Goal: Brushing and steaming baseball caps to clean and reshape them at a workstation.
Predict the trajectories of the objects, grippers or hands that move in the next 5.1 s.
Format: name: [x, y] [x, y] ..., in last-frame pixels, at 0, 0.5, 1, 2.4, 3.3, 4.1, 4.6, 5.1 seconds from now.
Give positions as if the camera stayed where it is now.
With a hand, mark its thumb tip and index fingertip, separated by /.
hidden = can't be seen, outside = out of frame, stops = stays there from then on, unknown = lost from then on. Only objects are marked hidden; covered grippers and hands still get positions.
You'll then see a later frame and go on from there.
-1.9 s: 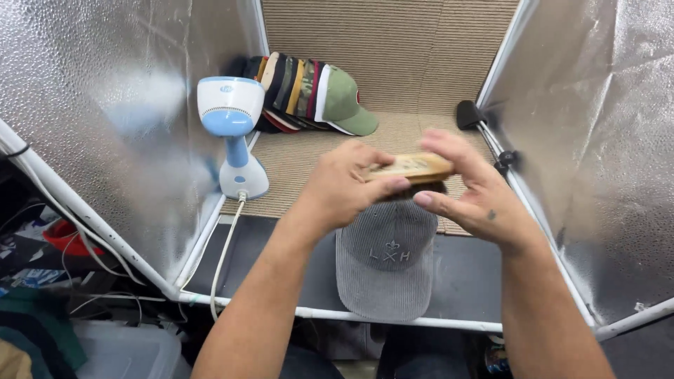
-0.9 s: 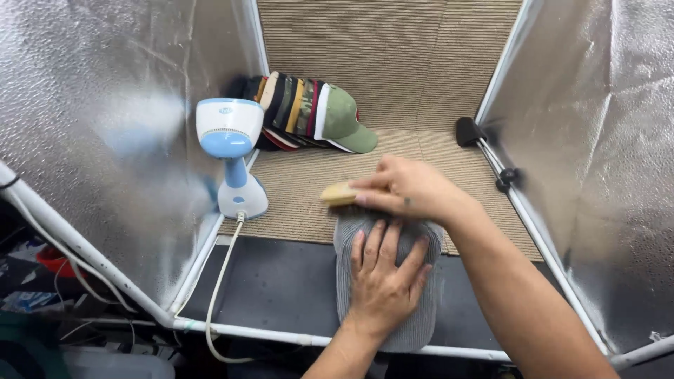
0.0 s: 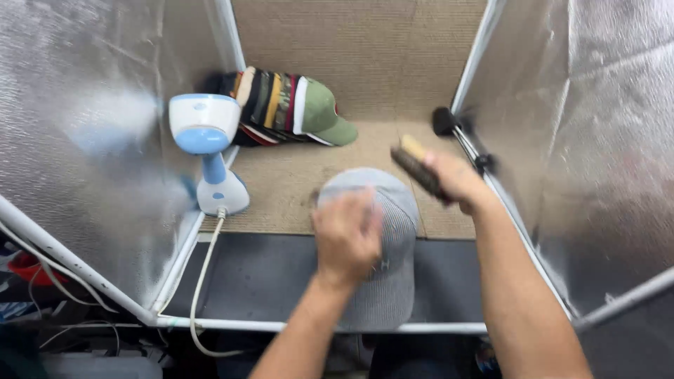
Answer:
wooden bristle brush: [421, 168] [378, 185] [421, 235] [367, 286] [324, 346] [392, 302] [429, 303] [421, 320]
left hand: [380, 212]/[376, 196] [342, 180]/[346, 176] [339, 183]/[341, 174] [336, 186]/[341, 176] stops
right hand: [424, 156]/[424, 170] [384, 210]/[381, 184] [428, 228]/[427, 219] [381, 307]/[383, 269] [333, 364]/[318, 338] [404, 335]/[399, 297] [441, 331]/[433, 298] [433, 346]/[421, 313]

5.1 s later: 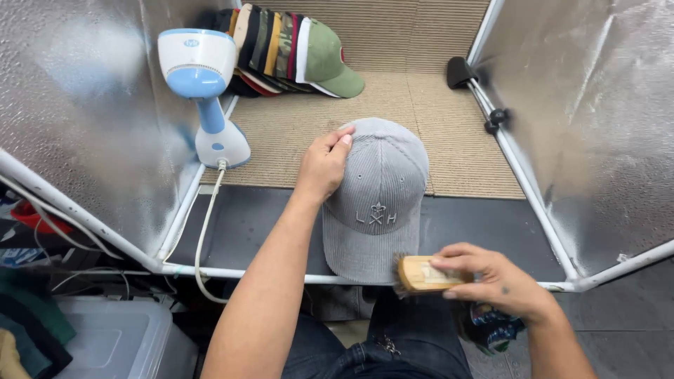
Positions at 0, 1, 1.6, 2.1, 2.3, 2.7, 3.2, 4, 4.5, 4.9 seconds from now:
wooden bristle brush: [432, 274] [337, 247] [361, 268] [417, 245] [431, 262] [416, 233] [451, 202] [429, 171] [412, 180] [402, 178]
right hand: [443, 299]/[432, 267] [342, 265]/[342, 245] [375, 298]/[366, 266] [424, 276]/[426, 238] [439, 292]/[437, 239] [433, 242]/[418, 216] [465, 213]/[457, 188] [436, 189]/[439, 155] [422, 207]/[426, 166] [406, 207]/[411, 161]

